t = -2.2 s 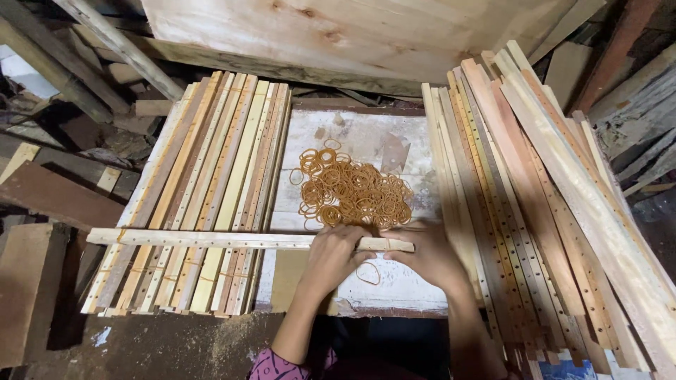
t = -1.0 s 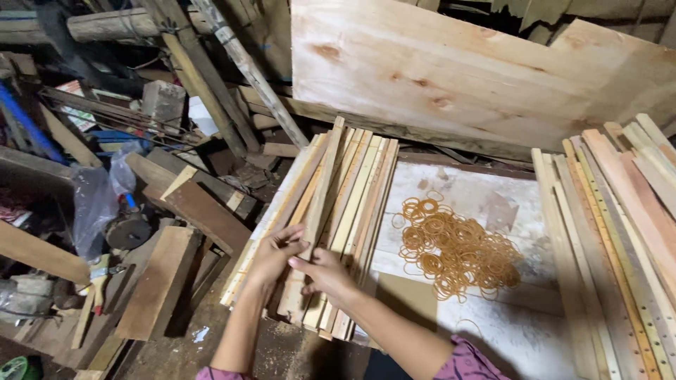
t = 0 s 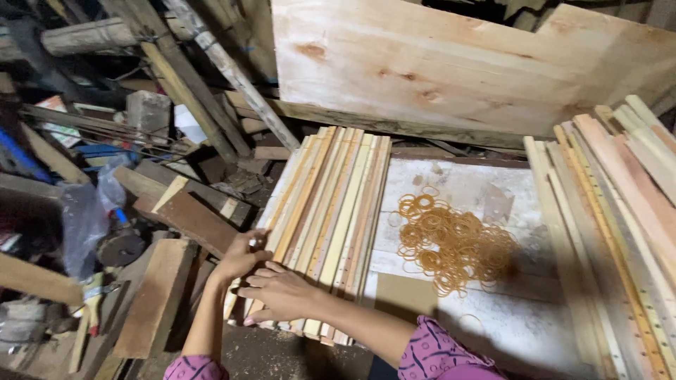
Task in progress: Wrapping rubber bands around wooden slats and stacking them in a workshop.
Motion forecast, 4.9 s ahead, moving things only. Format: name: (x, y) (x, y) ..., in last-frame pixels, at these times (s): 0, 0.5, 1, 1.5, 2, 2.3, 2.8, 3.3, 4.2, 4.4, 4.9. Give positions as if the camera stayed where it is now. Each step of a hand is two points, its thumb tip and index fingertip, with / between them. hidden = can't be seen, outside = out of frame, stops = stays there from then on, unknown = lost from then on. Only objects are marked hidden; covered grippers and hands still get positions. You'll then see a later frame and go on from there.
pair of pale drilled wooden slats: hidden hidden (601, 254) (599, 264) (606, 272) (592, 275) (566, 270) (562, 276) (419, 277) (372, 272) (359, 271)
left hand: (270, 255)/(267, 235) (455, 309)/(465, 289) outside/(630, 376) outside outside outside/(608, 374) (566, 359)/(566, 346) (572, 361)/(563, 346) (320, 300)/(333, 273) (293, 278)/(299, 258) (469, 295)/(465, 262)
right hand: (251, 323)/(241, 292) (469, 345)/(474, 324) outside outside outside outside outside/(616, 353) outside (556, 266)/(555, 247) (530, 273)/(547, 256) (506, 283)/(532, 274)

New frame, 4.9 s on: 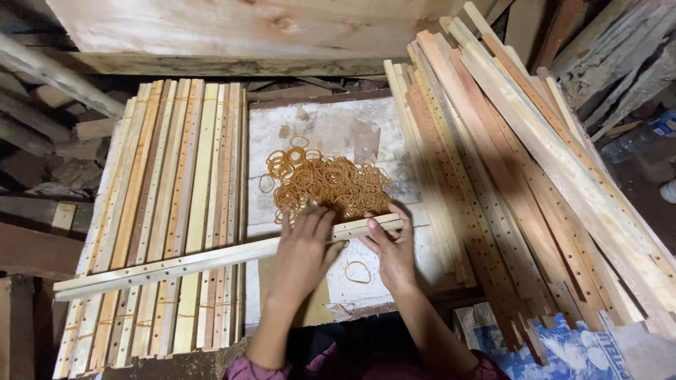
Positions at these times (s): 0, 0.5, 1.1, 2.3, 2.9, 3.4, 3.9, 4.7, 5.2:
pair of pale drilled wooden slats: (230, 255) (230, 254) (229, 255) (224, 257) (230, 264) (221, 266) (231, 277) (360, 195) (232, 254)
orange rubber band: (357, 272) (357, 272) (382, 251) hidden (379, 237) (371, 249) (356, 299) (185, 313) (61, 323)
left hand: (342, 244)/(333, 213) (352, 239)/(342, 224) (349, 236)/(341, 221) (349, 227)/(344, 206) (351, 255)/(354, 233) (349, 262)/(344, 241) (329, 299)/(330, 325) (329, 306)/(320, 271) (176, 297)/(182, 265)
right hand: (373, 221)/(394, 204) (406, 225)/(408, 210) (385, 246)/(385, 239) (425, 269)/(419, 282) (381, 227)/(376, 221) (371, 266)/(361, 239) (361, 303)/(359, 287) (363, 230)/(350, 216) (378, 204)/(401, 188)

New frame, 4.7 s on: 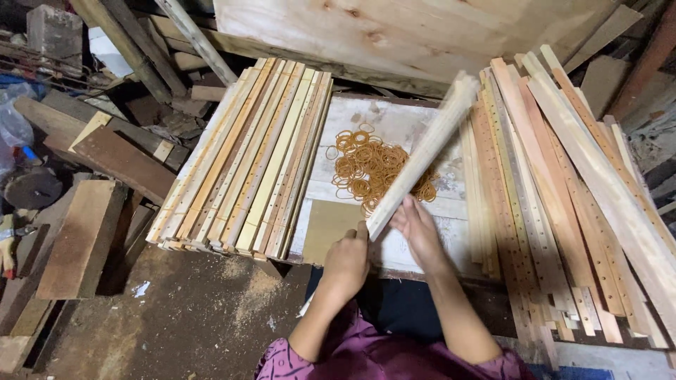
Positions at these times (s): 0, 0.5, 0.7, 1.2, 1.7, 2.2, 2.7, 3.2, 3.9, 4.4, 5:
pair of pale drilled wooden slats: (414, 167) (294, 191) (283, 188) (272, 197) (270, 197) (271, 196) (271, 190) (282, 196) (283, 198) (287, 203) (283, 211)
orange rubber band: (256, 214) (174, 193) (173, 183) (173, 185) (174, 181) (173, 181) (175, 176) (184, 183) (179, 185) (180, 178) (182, 174)
orange rubber band: hidden hidden hidden hidden (409, 184) (405, 174) (422, 189) (418, 202) (407, 203) (410, 222) (391, 246)
left hand: (362, 252)/(361, 224) (246, 207)/(257, 186) (251, 189)/(259, 176) (379, 213)/(376, 197) (380, 219)/(375, 199) (404, 185)/(399, 169) (406, 191)/(404, 178) (388, 211)/(385, 195) (390, 211)/(395, 194) (386, 228)/(388, 213) (382, 252)/(386, 233)
right hand: (408, 198)/(398, 188) (425, 188)/(448, 182) (410, 187)/(424, 175) (433, 197)/(430, 190) (408, 186)/(406, 179) (411, 176)/(409, 168) (430, 182)/(438, 180) (408, 201)/(412, 184) (440, 215)/(430, 206) (411, 233)/(414, 214) (392, 266)/(400, 254)

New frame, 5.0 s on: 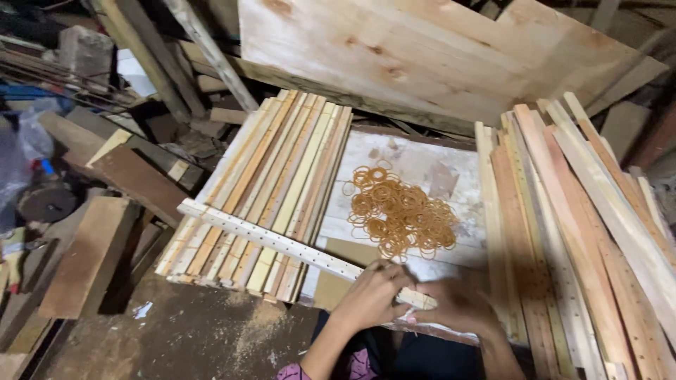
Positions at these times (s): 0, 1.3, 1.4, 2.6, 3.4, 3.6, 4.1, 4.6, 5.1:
pair of pale drilled wooden slats: (301, 252) (222, 177) (226, 177) (218, 172) (222, 161) (218, 161) (221, 156) (217, 165) (217, 172)
left hand: (405, 306)/(410, 284) (199, 222)/(209, 207) (195, 217)/(208, 205) (198, 205)/(204, 186) (211, 187)/(206, 172) (211, 192)/(204, 172) (198, 189)/(206, 185) (206, 190)/(202, 205) (202, 200)/(209, 194)
right hand: (415, 320)/(423, 306) (197, 280)/(169, 262) (180, 270)/(164, 255) (166, 257)/(167, 233) (187, 248)/(182, 220) (190, 250)/(187, 220) (187, 242)/(180, 215) (192, 240)/(185, 217) (184, 254)/(175, 232)

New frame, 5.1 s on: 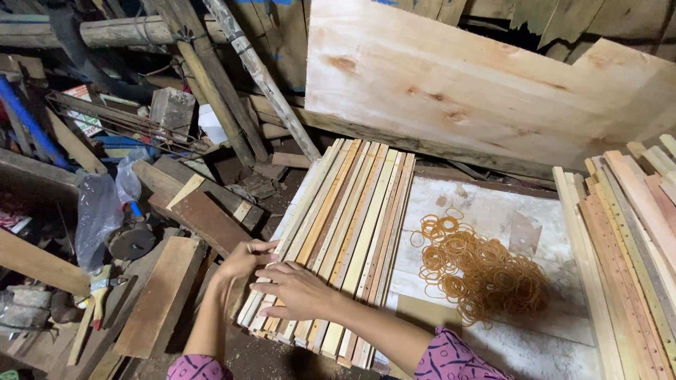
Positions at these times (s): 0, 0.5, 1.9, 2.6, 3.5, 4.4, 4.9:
pair of pale drilled wooden slats: (293, 227) (288, 223) (286, 229) (320, 226) stops
pair of yellowish wooden slats: hidden hidden hidden (597, 284) (597, 284) (589, 284) (583, 288)
left hand: (277, 255)/(283, 248) (282, 251)/(276, 236) (278, 255)/(274, 240) (513, 328)/(501, 303) (603, 372)/(591, 347) outside/(579, 344) (599, 374)/(587, 360)
right hand: (263, 313)/(254, 288) (261, 314)/(251, 284) (265, 297)/(261, 280) (511, 338)/(516, 315) outside outside outside

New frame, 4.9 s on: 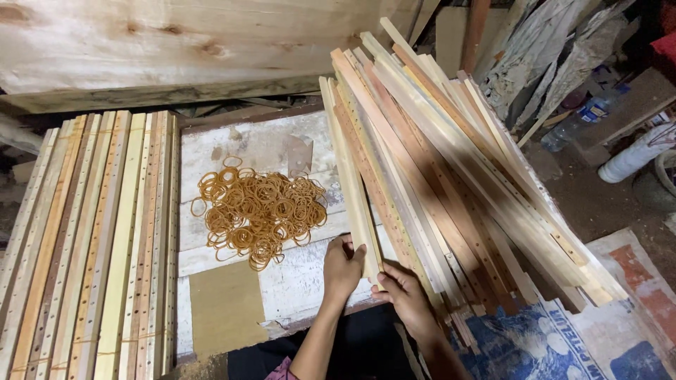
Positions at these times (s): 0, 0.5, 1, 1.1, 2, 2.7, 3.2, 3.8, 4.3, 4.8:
pair of yellowish wooden slats: (349, 182) (349, 188) (346, 190) (346, 192) (332, 201) (332, 204) (325, 209) (310, 222) (241, 250) (150, 289)
left hand: (361, 249)/(355, 242) (349, 259)/(350, 250) (353, 266)/(345, 248) (351, 265)/(344, 249) (332, 266)/(339, 263) (330, 270)/(338, 265) (343, 276)/(338, 271) (315, 307)/(305, 290) (124, 367)/(125, 342) outside
right hand: (380, 277)/(378, 265) (366, 285)/(379, 260) (376, 270)/(362, 262) (376, 270)/(364, 251) (350, 296)/(347, 270) (350, 299)/(344, 268) (344, 286)/(344, 283) (289, 247)/(312, 238) (259, 211)/(262, 191) (263, 221)/(287, 195)

